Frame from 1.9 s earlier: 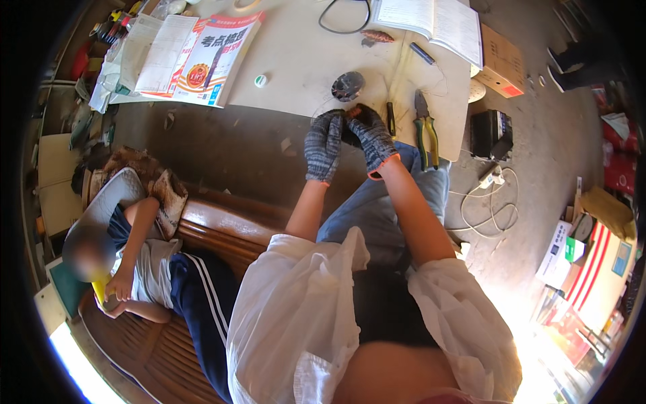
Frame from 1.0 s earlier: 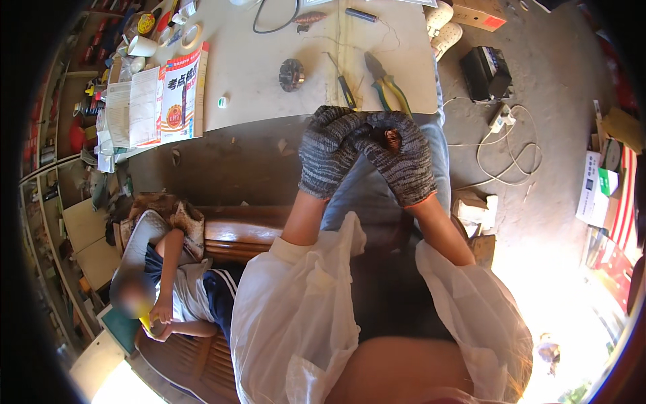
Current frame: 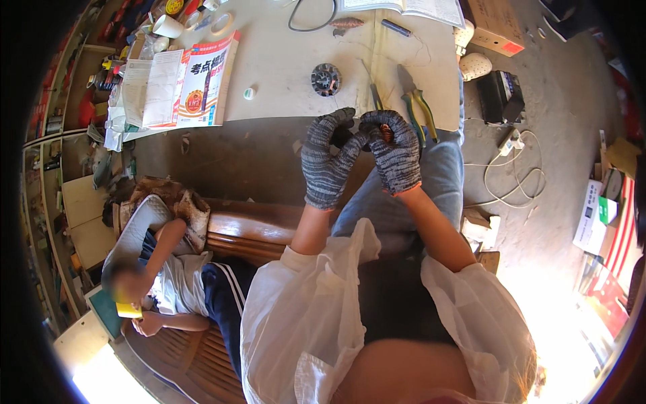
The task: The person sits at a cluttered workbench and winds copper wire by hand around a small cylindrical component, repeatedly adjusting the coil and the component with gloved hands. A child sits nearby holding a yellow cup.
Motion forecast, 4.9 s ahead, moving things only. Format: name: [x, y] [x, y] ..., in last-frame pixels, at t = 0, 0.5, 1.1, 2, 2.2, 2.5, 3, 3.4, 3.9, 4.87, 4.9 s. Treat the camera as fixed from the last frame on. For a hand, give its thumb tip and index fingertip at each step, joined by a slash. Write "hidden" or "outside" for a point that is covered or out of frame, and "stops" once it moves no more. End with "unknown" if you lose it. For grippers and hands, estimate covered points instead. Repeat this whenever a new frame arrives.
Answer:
copper wire bundle: [386, 132] [382, 139] [389, 150] [373, 125] [391, 124] [396, 115] [391, 113] [392, 113] [390, 115] [384, 112] [385, 112]
left hand: [360, 139]/[350, 116] [353, 129]/[349, 118] [378, 132]/[380, 116] [371, 134]/[371, 122] [371, 130]/[373, 120] [373, 129]/[377, 118] [373, 132]/[375, 122] [376, 136]/[376, 129] [376, 136]/[376, 128] [374, 135]/[378, 132] [374, 135]/[378, 132]
right hand: [368, 131]/[367, 120] [365, 134]/[365, 125] [394, 123]/[390, 115] [384, 126]/[387, 113] [392, 116]/[387, 112] [409, 107]/[395, 100] [386, 132]/[396, 100] [392, 131]/[396, 98] [390, 130]/[395, 99] stops

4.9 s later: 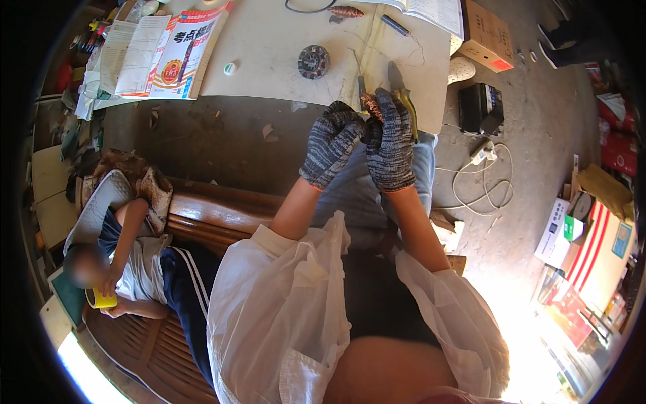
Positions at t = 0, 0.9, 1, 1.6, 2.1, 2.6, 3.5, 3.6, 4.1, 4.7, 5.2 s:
copper wire bundle: [372, 106] [375, 108] [380, 106] [378, 104] [358, 119] [366, 90] [370, 106] [358, 127] [388, 92] [421, 111] [435, 120]
round slotted motor armature: [314, 63] [314, 63] [314, 63] [314, 63] [314, 63] [314, 63] [328, 82] [329, 83] [390, 115] [421, 133] [412, 128]
left hand: [358, 128]/[362, 126] [364, 129]/[365, 121] [364, 126]/[365, 116] [353, 120]/[360, 115] [351, 103]/[353, 99] [348, 111]/[353, 100] [345, 103]/[327, 63] [342, 105]/[326, 61] [382, 133]/[371, 89] [379, 121]/[388, 103] [382, 118]/[387, 106]
right hand: [375, 122]/[383, 93] [380, 125]/[386, 98] [380, 120]/[391, 96] [385, 116]/[384, 103] [377, 119]/[366, 122] [377, 95]/[368, 89] [387, 102]/[375, 113] [375, 115]/[360, 124] [404, 104]/[401, 95] [442, 118]/[419, 109] [444, 122]/[420, 110]

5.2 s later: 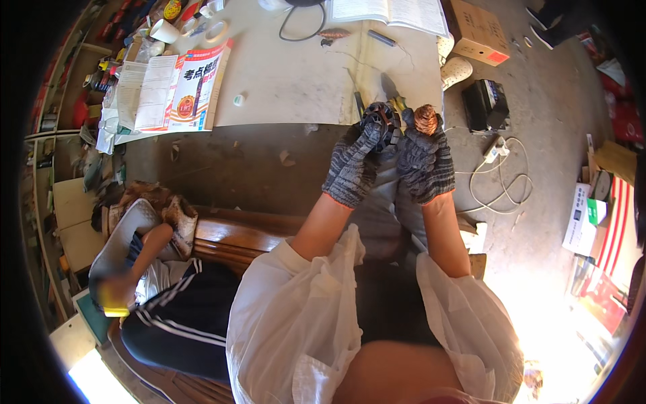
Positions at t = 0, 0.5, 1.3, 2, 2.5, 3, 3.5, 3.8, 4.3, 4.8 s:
copper wire bundle: [426, 119] [431, 133] [464, 122] [425, 107] [444, 157] [427, 169] [444, 130] [447, 129] [461, 133] [464, 133]
round slotted motor armature: [381, 124] [382, 120] [445, 161] [424, 151] [434, 135] [462, 138] [459, 147] [454, 148] [457, 161] [467, 160]
left hand: [374, 126]/[380, 115] [382, 126]/[378, 114] [402, 158]/[406, 147] [400, 148]/[402, 129] [412, 136]/[418, 127] [403, 139]/[402, 120] [423, 151]/[408, 124] [427, 156]/[417, 131] [404, 131]/[422, 128] [434, 148]/[444, 127]
right hand: [435, 120]/[409, 113] [436, 130]/[411, 122] [475, 123]/[462, 123] [444, 113]/[440, 104] [457, 145]/[438, 138] [443, 163]/[441, 156] [447, 142]/[458, 130] [448, 141]/[463, 127] [463, 145]/[477, 134] [465, 145]/[480, 130]

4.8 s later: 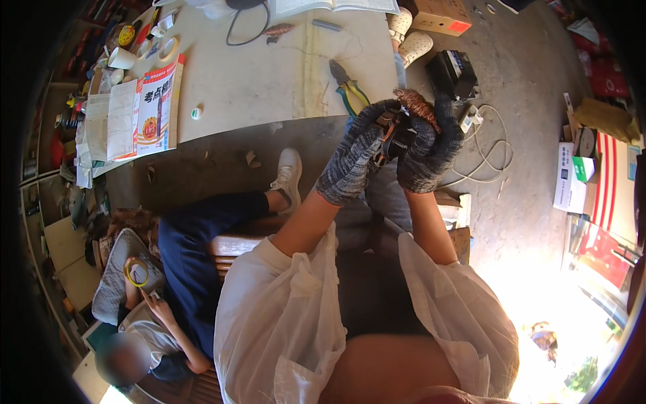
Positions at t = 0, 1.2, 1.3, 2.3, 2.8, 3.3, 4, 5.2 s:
copper wire bundle: [417, 106] [401, 124] [404, 124] [422, 119] [438, 116] [445, 114] [426, 88] [445, 85]
round slotted motor armature: [391, 136] [378, 145] [379, 147] [394, 144] [397, 133] [389, 133] [391, 147] [343, 154]
left hand: [381, 128]/[393, 104] [400, 178]/[378, 102] [401, 180]/[378, 102] [401, 171]/[399, 99] [403, 148]/[392, 112] [407, 156]/[385, 113] [393, 167]/[388, 122] [348, 170]/[351, 135]
right hand: [419, 118]/[434, 100] [408, 143]/[400, 115] [407, 145]/[401, 116] [423, 136]/[420, 117] [421, 133]/[431, 110] [436, 129]/[448, 106] [435, 89]/[428, 83] [460, 88]/[433, 88]

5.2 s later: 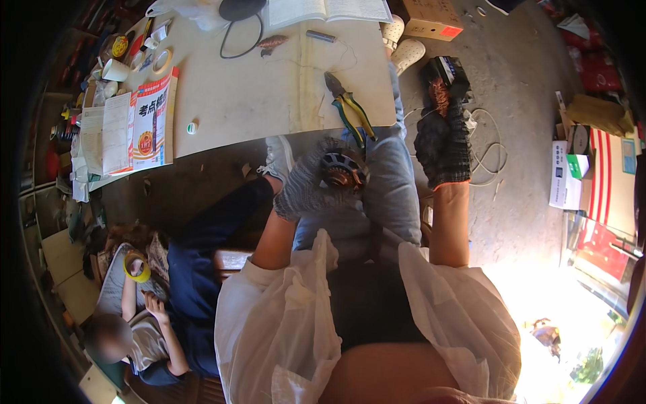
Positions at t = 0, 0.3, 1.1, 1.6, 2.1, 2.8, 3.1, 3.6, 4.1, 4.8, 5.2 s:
copper wire bundle: [440, 97] [430, 123] [359, 177] [374, 135] [389, 151] [421, 160] [432, 160] [441, 163] [466, 166] [506, 170] [479, 132]
round slotted motor armature: [341, 170] [328, 164] [318, 139] [345, 184] [346, 176] [362, 147] [367, 143] [378, 145] [394, 152] [402, 171] [365, 171]
left hand: [347, 185]/[348, 150] [321, 166]/[335, 137] [298, 132]/[328, 120] [342, 183]/[354, 148] [351, 193]/[350, 140] [351, 148]/[355, 119] [381, 152]/[367, 116] [384, 146]/[377, 120] [409, 164]/[396, 124] [404, 183]/[406, 149] [354, 169]/[363, 145]
right hand: [455, 99]/[428, 100] [448, 115]/[415, 121] [380, 177]/[365, 165] [381, 135]/[370, 134] [398, 133]/[379, 138] [436, 143]/[409, 138] [447, 146]/[423, 141] [458, 150]/[433, 142] [476, 154]/[458, 152] [476, 149]/[479, 139] [489, 132]/[484, 143]

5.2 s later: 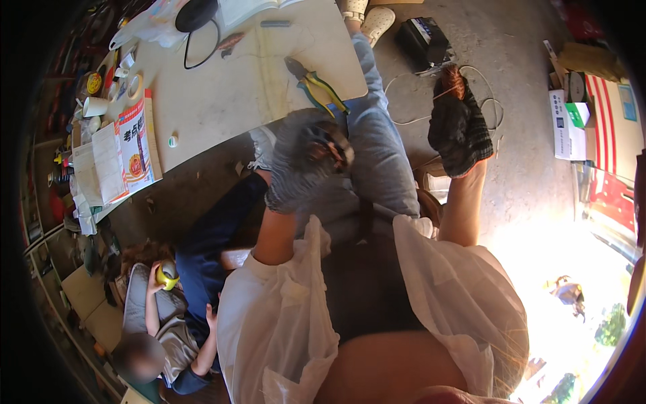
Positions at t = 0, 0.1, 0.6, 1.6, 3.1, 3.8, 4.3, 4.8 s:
copper wire bundle: [452, 83] [454, 97] [361, 124] [379, 179] [439, 136] [393, 55] [375, 195] [316, 80]
round slotted motor armature: [327, 148] [315, 140] [326, 135] [327, 135] [321, 124] [288, 140] [266, 124] [300, 153]
left hand: [312, 149]/[322, 122] [296, 134]/[304, 110] [315, 131]/[317, 104] [339, 138]/[326, 111] [333, 125]/[317, 103] [298, 138]/[285, 119] [279, 129]/[261, 103] [308, 155]/[290, 123]
right hand: [464, 81]/[459, 93] [461, 92]/[451, 103] [371, 120]/[371, 113] [390, 164]/[376, 151] [445, 101]/[425, 95] [418, 57]/[395, 59] [365, 172]/[357, 165] [335, 72]/[328, 66]

